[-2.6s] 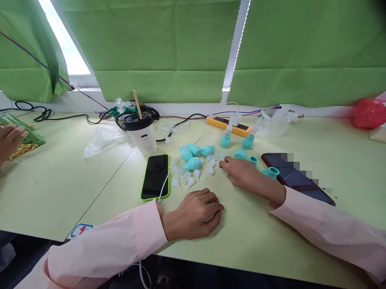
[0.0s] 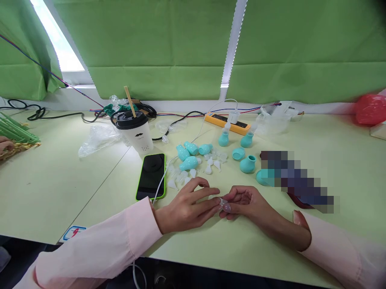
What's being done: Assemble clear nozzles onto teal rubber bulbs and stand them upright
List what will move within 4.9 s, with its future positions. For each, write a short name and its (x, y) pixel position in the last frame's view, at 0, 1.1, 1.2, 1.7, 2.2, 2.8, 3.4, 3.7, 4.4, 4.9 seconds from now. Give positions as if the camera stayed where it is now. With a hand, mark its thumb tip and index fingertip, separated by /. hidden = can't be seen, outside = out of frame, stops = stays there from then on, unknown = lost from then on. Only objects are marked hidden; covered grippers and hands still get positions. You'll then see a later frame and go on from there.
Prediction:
teal rubber bulb: (189, 163) (189, 163) (189, 163) (189, 163) (189, 163) (189, 163) (189, 163) (189, 163) (192, 162) (199, 167)
clear plastic nozzle tube: (224, 206) (220, 208) (220, 208) (219, 201) (219, 203) (217, 205) (225, 200) (232, 188) stops
small white valve plug: hidden (211, 200) (212, 200) (213, 196) (212, 196) (212, 199) (218, 197) (235, 188) stops
left hand: (219, 208)/(223, 204) (225, 209)/(226, 198) (224, 209)/(227, 200) (221, 210)/(225, 191) (222, 212)/(226, 191) (222, 213)/(225, 196) (217, 202)/(217, 183) (198, 175)/(198, 164) (194, 172)/(199, 160) (201, 175)/(202, 162)
right hand: (222, 208)/(226, 204) (222, 217)/(229, 212) (221, 217)/(227, 214) (224, 212)/(227, 209) (222, 214)/(228, 215) (221, 216)/(228, 222) (225, 207)/(221, 197) (231, 193)/(228, 189) (232, 194)/(229, 188) (233, 192)/(229, 184)

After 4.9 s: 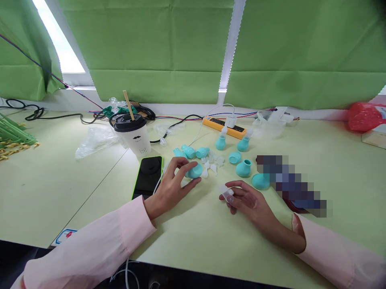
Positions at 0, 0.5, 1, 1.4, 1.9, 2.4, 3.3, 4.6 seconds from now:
teal rubber bulb: (194, 171) (202, 186) (208, 188) (209, 189) (206, 196) (206, 198) (203, 203) (193, 203)
clear plastic nozzle tube: (226, 193) (225, 195) (229, 196) (230, 197) (222, 206) (225, 205) (222, 197) (209, 199)
translucent white cone tip: (205, 173) (205, 173) (205, 173) (205, 173) (205, 173) (205, 173) (205, 173) (225, 189)
small white valve plug: (230, 193) (229, 195) (232, 196) (233, 199) (226, 212) (226, 208) hidden (206, 193)
left hand: (197, 178)/(198, 166) (202, 195)/(202, 177) (207, 195)/(209, 180) (208, 191)/(211, 180) (214, 206)/(215, 196) (213, 205)/(214, 193) (209, 207)/(210, 195) (212, 205)/(208, 202)
right hand: (228, 196)/(225, 188) (228, 201)/(227, 195) (230, 202)/(227, 196) (233, 203)/(228, 196) (231, 215)/(221, 210) (226, 212)/(222, 202) (229, 200)/(223, 190) (228, 196)/(228, 192)

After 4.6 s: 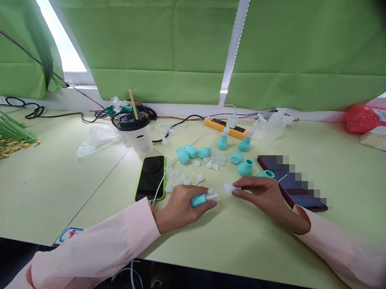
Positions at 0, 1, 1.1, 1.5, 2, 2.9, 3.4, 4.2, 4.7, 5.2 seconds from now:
teal rubber bulb: (198, 200) (199, 204) (200, 204) (200, 207) (200, 209) (212, 198) (211, 136) (212, 141) stops
clear plastic nozzle tube: (212, 197) (213, 202) (213, 202) (213, 204) (213, 206) (227, 184) (213, 126) (214, 132) stops
translucent white cone tip: (229, 188) (224, 200) (223, 201) (223, 203) (222, 206) (236, 177) (214, 122) (216, 126) stops
small white valve plug: (210, 191) (213, 196) (212, 197) (213, 200) (213, 201) hidden hidden hidden hidden hidden
left hand: (216, 203)/(211, 200) (217, 208)/(211, 209) (217, 208)/(211, 210) (218, 212)/(216, 203) (218, 214)/(216, 202) (213, 215)/(217, 185) (205, 195)/(212, 193) (204, 197)/(211, 194) (202, 193)/(206, 183) (191, 184)/(192, 184)
right hand: (231, 194)/(231, 190) (229, 205)/(225, 199) (228, 206)/(224, 199) (227, 210)/(224, 209) (226, 213)/(225, 213) (241, 174)/(239, 175) (213, 118)/(215, 119) (214, 121)/(215, 117) unknown

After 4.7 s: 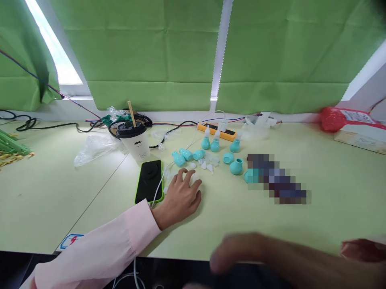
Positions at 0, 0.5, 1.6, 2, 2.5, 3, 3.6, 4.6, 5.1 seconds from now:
clear plastic nozzle tube: hidden hidden (204, 169) (209, 176) (211, 188) stops
left hand: (198, 191)/(202, 182) (189, 184)/(189, 184) (191, 181)/(194, 181) (192, 182)/(194, 178) (206, 189)/(206, 187) (206, 188)/(207, 185) (208, 190)/(209, 189) (204, 190)/(215, 183) (205, 200)/(216, 189)

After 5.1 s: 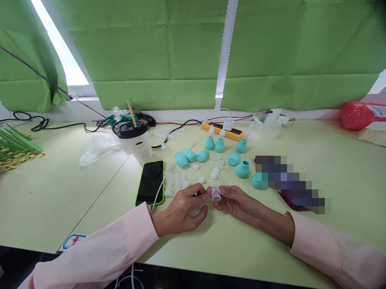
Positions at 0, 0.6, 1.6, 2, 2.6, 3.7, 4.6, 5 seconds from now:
teal rubber bulb: (242, 169) (242, 169) (242, 169) (242, 169) (242, 169) (242, 169) (241, 170) (227, 188)
clear plastic nozzle tube: (216, 193) (215, 201) (206, 189) (205, 191) (207, 194) (205, 198) (200, 185) (201, 188)
translucent white cone tip: (215, 173) (215, 173) (215, 173) (215, 178) (218, 193) (219, 196) (221, 193) hidden
small white valve plug: hidden hidden hidden hidden hidden (203, 202) (199, 195) (197, 193)
left hand: (206, 207)/(218, 195) (213, 199)/(219, 204) (206, 190)/(211, 196) (203, 184)/(208, 192) (210, 194)/(214, 193) (211, 205)/(213, 198) (201, 189)/(204, 179) (203, 193)/(203, 182)
right hand: (217, 190)/(211, 193) (215, 207)/(214, 198) (220, 197)/(217, 174) (219, 181)/(214, 179) (225, 197)/(225, 194) (221, 200)/(216, 193) (241, 171)/(243, 163) (230, 195)/(238, 186)

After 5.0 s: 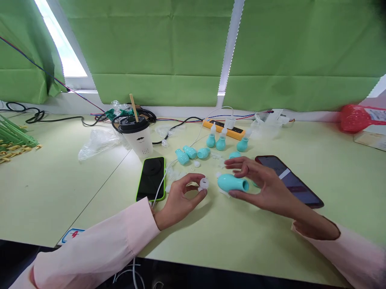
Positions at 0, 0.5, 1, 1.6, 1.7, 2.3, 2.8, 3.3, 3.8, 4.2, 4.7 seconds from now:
teal rubber bulb: (232, 184) (233, 198) (232, 203) (232, 201) (231, 202) (231, 212) (197, 206) (199, 202) (200, 207) (200, 211) (197, 211)
clear plastic nozzle tube: (204, 184) (210, 194) (210, 198) (209, 199) (209, 200) (210, 205) (203, 183) (215, 200) (215, 205) (214, 208) (211, 208)
translucent white cone tip: hidden hidden hidden hidden hidden hidden (223, 189) (228, 198) (227, 205) (225, 208) (223, 207)
small white valve plug: (200, 189) (207, 191) (209, 194) (211, 197) (211, 198) (214, 203) (207, 187) hidden hidden hidden hidden
left hand: (206, 190)/(205, 178) (213, 201)/(213, 191) (217, 203)/(214, 198) (215, 206)/(217, 197) (216, 207)/(217, 198) (220, 220)/(221, 205) (205, 182)/(211, 194) (216, 209)/(217, 201) (217, 214)/(221, 202) (217, 217)/(221, 203) (214, 216)/(220, 203)
right hand: (233, 192)/(242, 183) (224, 203)/(222, 193) (222, 213)/(218, 191) (220, 214)/(216, 191) (221, 214)/(215, 193) (225, 199)/(215, 206) (223, 194)/(224, 186) (227, 208)/(222, 199) (230, 213)/(220, 209) (227, 216)/(221, 214) (222, 217)/(215, 211)

